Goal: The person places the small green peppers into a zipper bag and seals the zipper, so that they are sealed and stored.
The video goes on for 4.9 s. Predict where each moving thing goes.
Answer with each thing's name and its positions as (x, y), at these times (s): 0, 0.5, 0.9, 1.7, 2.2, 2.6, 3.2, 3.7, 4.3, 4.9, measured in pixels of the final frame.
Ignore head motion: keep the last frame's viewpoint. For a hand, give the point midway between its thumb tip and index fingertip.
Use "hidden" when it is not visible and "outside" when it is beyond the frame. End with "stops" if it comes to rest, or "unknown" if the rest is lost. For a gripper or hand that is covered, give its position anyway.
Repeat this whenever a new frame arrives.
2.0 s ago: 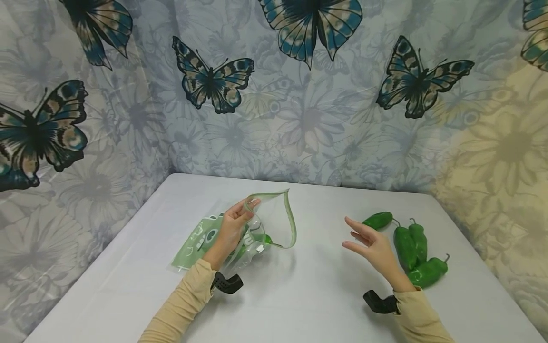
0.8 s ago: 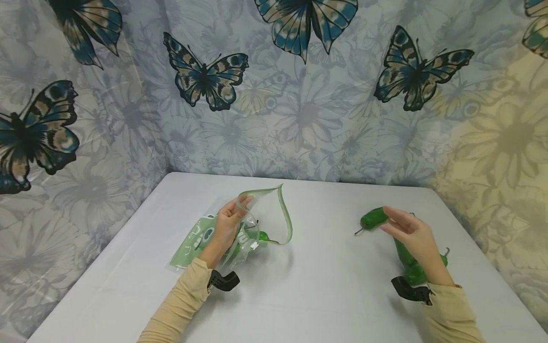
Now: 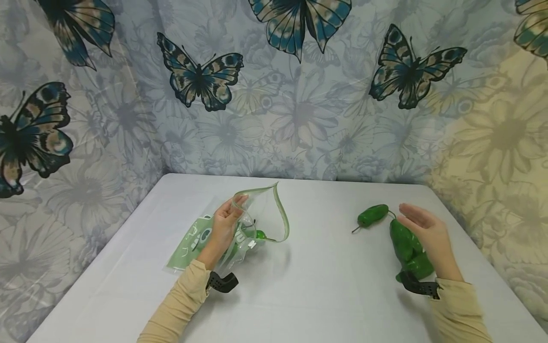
plump green pepper: (401, 241) (401, 241) (401, 241) (401, 241) (399, 241) (395, 242) (393, 244) (392, 243) (391, 240) (388, 238)
right hand: (412, 212) (414, 213) (414, 215) (410, 224) (409, 226) (408, 228) (405, 234) (406, 231) (408, 223) (403, 224)

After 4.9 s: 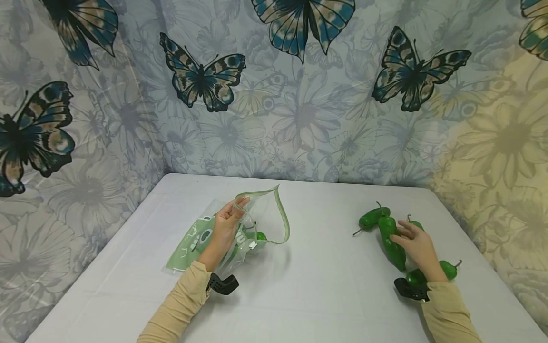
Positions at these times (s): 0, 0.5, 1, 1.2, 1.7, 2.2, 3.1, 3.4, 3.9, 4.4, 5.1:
plump green pepper: (390, 242) (388, 239) (382, 237) (381, 236) (379, 235) (375, 234) (362, 222) (356, 222) (343, 214) (319, 210) (292, 212)
right hand: (405, 227) (402, 225) (398, 226) (398, 225) (394, 228) (390, 229) (378, 222) (375, 221) (361, 214) (337, 209) (308, 210)

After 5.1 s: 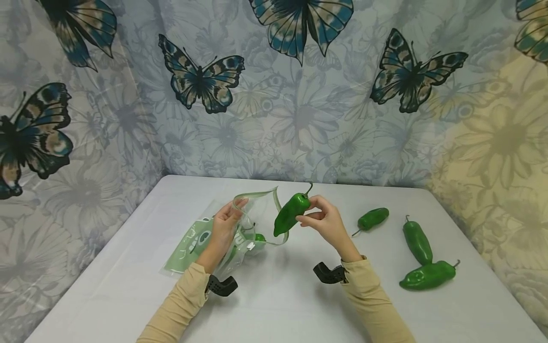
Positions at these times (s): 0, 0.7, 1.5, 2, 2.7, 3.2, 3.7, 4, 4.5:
plump green pepper: (291, 213) (273, 221) (268, 226) (263, 230) (259, 235) (256, 239) (253, 242) (250, 244) (247, 244)
right hand: (307, 212) (288, 221) (282, 221) (279, 228) (275, 233) (274, 235) (271, 238) (268, 240) (263, 244)

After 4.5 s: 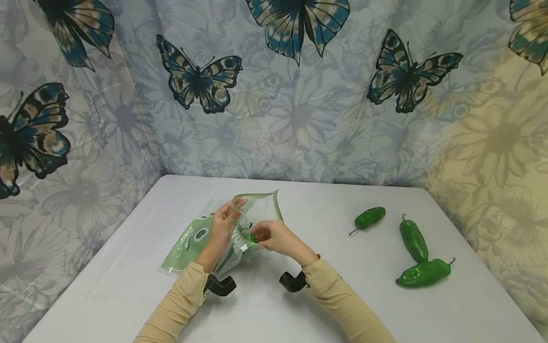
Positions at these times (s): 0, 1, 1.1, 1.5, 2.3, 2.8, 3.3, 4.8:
right hand: (260, 242) (268, 226) (268, 227) (265, 233) (270, 235) (286, 243) (324, 242) (403, 239)

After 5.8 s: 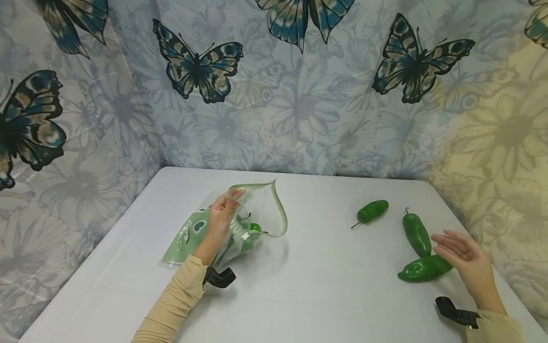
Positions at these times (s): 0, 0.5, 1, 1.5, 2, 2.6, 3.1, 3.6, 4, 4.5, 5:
right hand: (449, 243) (453, 247) (455, 249) (456, 255) (456, 260) (457, 257) (466, 251) (458, 243) unknown

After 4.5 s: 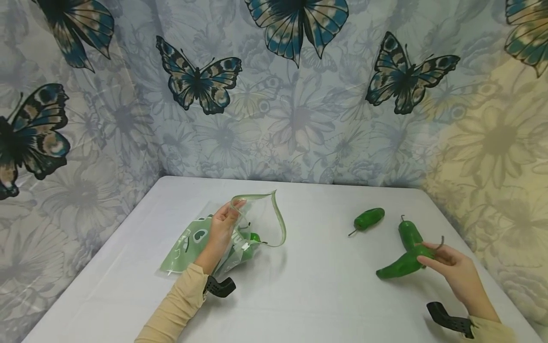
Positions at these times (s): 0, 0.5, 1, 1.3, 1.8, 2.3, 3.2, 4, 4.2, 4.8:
long tapered green pepper: (407, 264) (404, 262) (333, 254) (333, 254) (333, 254) (333, 254) (316, 256) (318, 245) (319, 236) (317, 216)
right hand: (429, 250) (421, 248) (419, 243) (408, 245) (384, 245) (344, 248) (330, 270) (329, 251) (332, 243) (340, 224)

